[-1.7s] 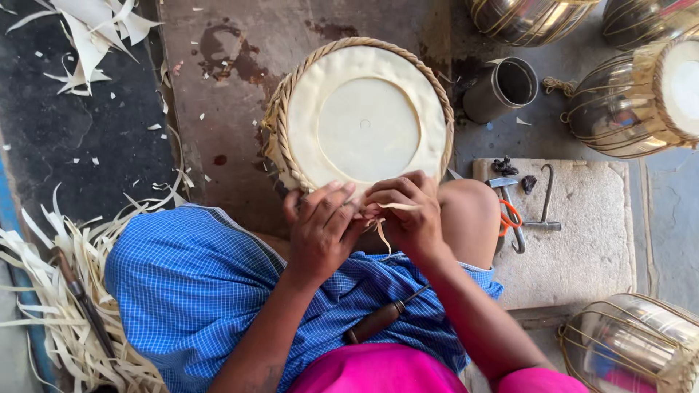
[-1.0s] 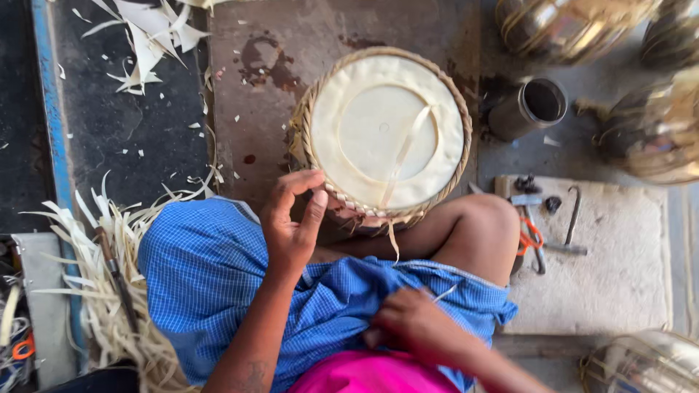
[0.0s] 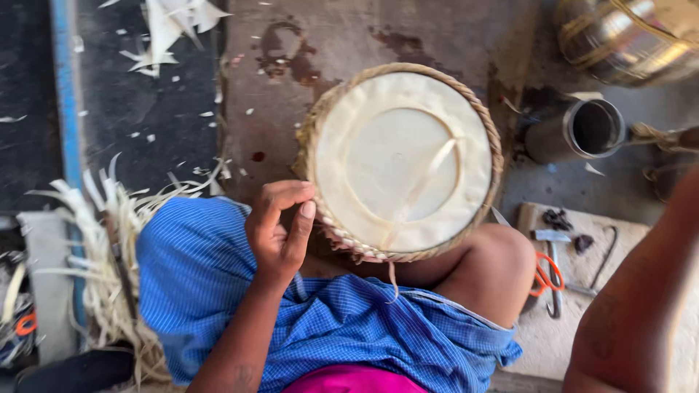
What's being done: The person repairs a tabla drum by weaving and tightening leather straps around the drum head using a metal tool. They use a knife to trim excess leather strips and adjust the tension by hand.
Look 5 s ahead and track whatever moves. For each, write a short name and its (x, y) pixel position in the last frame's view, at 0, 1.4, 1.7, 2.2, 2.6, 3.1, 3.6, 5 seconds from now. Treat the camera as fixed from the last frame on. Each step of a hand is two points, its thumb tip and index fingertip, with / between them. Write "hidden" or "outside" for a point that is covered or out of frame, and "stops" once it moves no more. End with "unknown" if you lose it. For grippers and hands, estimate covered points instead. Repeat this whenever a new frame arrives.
wooden-handled awl: (677, 139) hidden (405, 197) (403, 193) (403, 193) (403, 193) (398, 184) (396, 184)
short pale leather strip: (393, 279) (393, 279) (393, 279) (381, 272) (375, 262) (372, 259) (366, 261) (373, 261)
left hand: (310, 201)/(308, 192) (394, 241)/(386, 241) (390, 218)/(385, 217) (391, 270)/(387, 274) (389, 268)/(373, 268) (383, 251)/(366, 255) (382, 250)/(363, 252) (389, 251)/(370, 254)
right hand: (645, 126)/(689, 114) (406, 189)/(403, 219) (430, 134)/(396, 151) (373, 291)/(365, 300) (399, 274)/(397, 264) (438, 227)/(455, 216) (412, 140)/(395, 118) (405, 145)/(389, 120)

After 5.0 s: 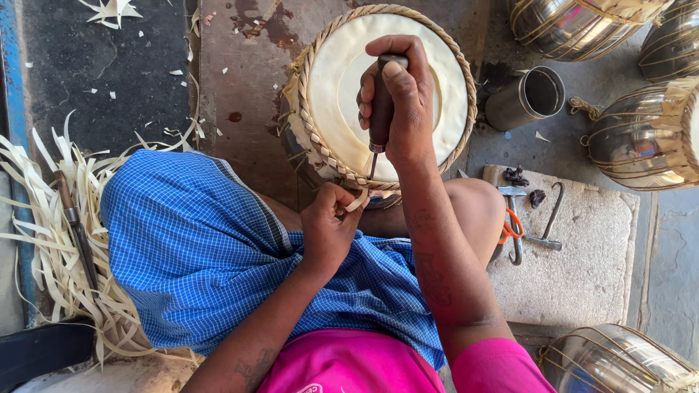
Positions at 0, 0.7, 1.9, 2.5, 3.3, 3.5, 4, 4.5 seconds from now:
wooden-handled awl: (381, 115) (388, 114) hidden (385, 286) (385, 286) (385, 286) (431, 248) (506, 187)
short pale leather strip: (357, 201) (362, 202) hidden (388, 178) (393, 186) (402, 152) (405, 143) (405, 143)
left hand: (370, 197)/(352, 200) (365, 211)/(350, 186) (364, 186)/(377, 166) (365, 187)/(364, 164) (373, 191)/(362, 186) (376, 189)/(368, 181) (377, 190)/(386, 172) (378, 198)/(372, 182)
right hand: (392, 67)/(375, 50) (400, 68)/(382, 51) (436, 191)/(424, 168) (388, 166)/(392, 164) (374, 180)/(388, 172) (393, 146)/(389, 140) (336, 283)/(335, 277) (555, 169)/(554, 156)

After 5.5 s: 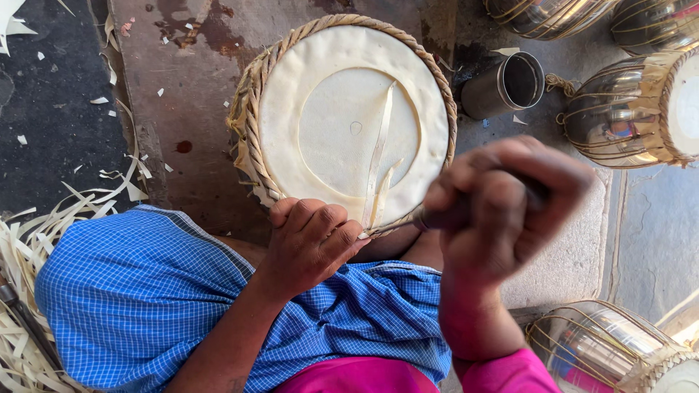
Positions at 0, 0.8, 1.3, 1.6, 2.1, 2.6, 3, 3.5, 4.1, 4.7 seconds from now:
wooden-handled awl: (459, 214) (455, 302) (444, 282) (438, 296) (383, 269) (390, 278) (399, 292) (399, 292) (371, 249) (369, 252)
long pale leather strip: (379, 151) (379, 151) (379, 151) (379, 151) (379, 151) (376, 184) (395, 251) (394, 245) (368, 170) (368, 171)
left hand: (364, 239)/(357, 229) (365, 243)/(368, 240) (370, 237)/(359, 241) (372, 230)/(363, 232) (367, 226)/(357, 227) (380, 163)/(372, 155) (370, 215)/(379, 208) (394, 259)/(387, 253) (346, 193)/(333, 193) (349, 192)/(338, 195)
right hand: (498, 178)/(510, 158) (459, 332)/(441, 284) (456, 320)/(438, 272) (422, 308)/(421, 264) (390, 275)/(377, 244) (400, 244)/(386, 221) (381, 254)/(366, 256) (390, 267)/(373, 226) (351, 263)/(356, 220) (350, 266)/(354, 224)

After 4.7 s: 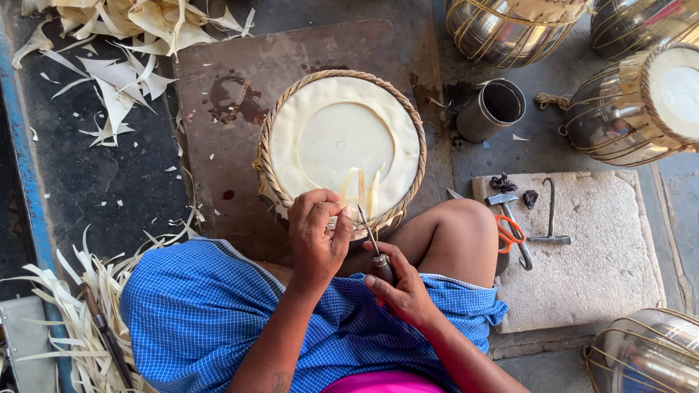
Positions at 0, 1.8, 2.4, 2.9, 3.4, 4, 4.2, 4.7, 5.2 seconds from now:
wooden-handled awl: (383, 267) hidden hidden hidden hidden hidden (435, 317) (585, 256) (492, 217)
tabla drum with braided rim: (342, 153) (342, 153) (342, 153) (338, 169) (331, 179) (322, 167) stops
long pale leather strip: (351, 182) hidden (328, 248) (371, 271) (397, 279) (362, 270) stops
right hand: (365, 280)/(367, 245) (342, 247)/(337, 237) (351, 250)/(348, 260) (370, 278)/(366, 292) (406, 292)/(403, 315) (419, 323)/(416, 318) (457, 327)/(448, 302) (588, 251)/(612, 198) (507, 226)/(497, 192)

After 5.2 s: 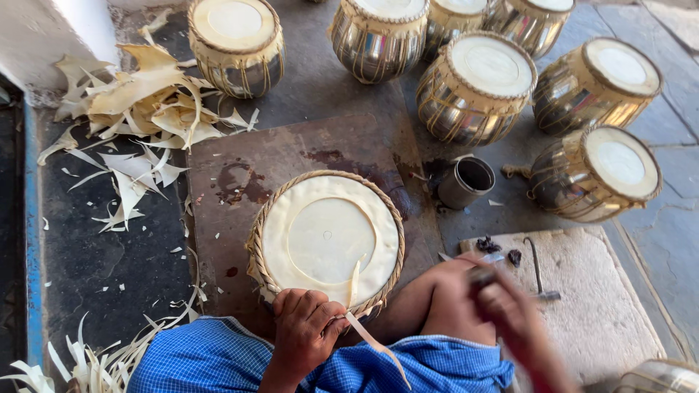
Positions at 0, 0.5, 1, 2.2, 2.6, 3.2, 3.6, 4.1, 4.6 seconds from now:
wooden-handled awl: (484, 282) (456, 274) (408, 261) (423, 382) (412, 377) (396, 366) (394, 350) (398, 360) (399, 362)
short pale leather strip: (354, 284) (354, 284) (354, 284) (354, 284) (354, 284) (354, 284) (354, 284) (357, 280) (377, 295)
left hand: (349, 320)/(341, 313) (350, 323)/(343, 317) (350, 328)/(343, 323) (357, 330)/(352, 319) (356, 321)/(351, 314) (357, 309)/(351, 300) (358, 309)/(353, 303) (364, 275)/(356, 278) (375, 303)/(372, 303)
right hand: (498, 289)/(484, 257) (604, 281)/(605, 242) (463, 256)/(457, 232) outside/(428, 366) outside/(418, 354) (401, 369)/(396, 333) (396, 355)/(382, 327) (395, 348)/(376, 327) (385, 300)/(377, 309)

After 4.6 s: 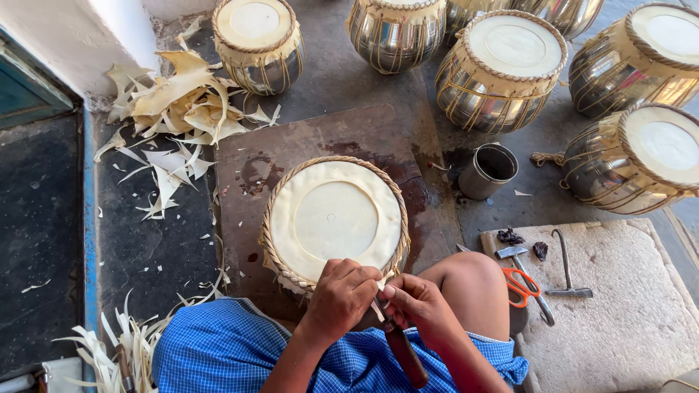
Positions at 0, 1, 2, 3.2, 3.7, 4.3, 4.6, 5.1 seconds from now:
wooden-handled awl: (400, 347) (389, 333) (387, 338) (383, 335) (391, 351) (394, 355) outside outside
long pale leather strip: (377, 309) (377, 309) (377, 309) (377, 309) (377, 309) (377, 309) (377, 309) (350, 317)
short pale leather strip: (382, 282) (354, 281) (358, 281) (360, 277) (366, 277) (365, 280) (377, 304) (361, 322)
left hand: (378, 289)/(375, 288) (361, 284)/(356, 278) (355, 280)/(351, 277) (361, 282)/(356, 281) (364, 282)/(359, 275) (363, 299)/(366, 275) (348, 292)/(355, 280) (345, 320)/(352, 299)
right hand: (393, 288)/(386, 297) (373, 347)/(373, 312) (373, 352)/(373, 317) (370, 342)/(371, 313) (375, 277)/(378, 270) (378, 322)/(391, 299) outside (375, 331)/(380, 328)

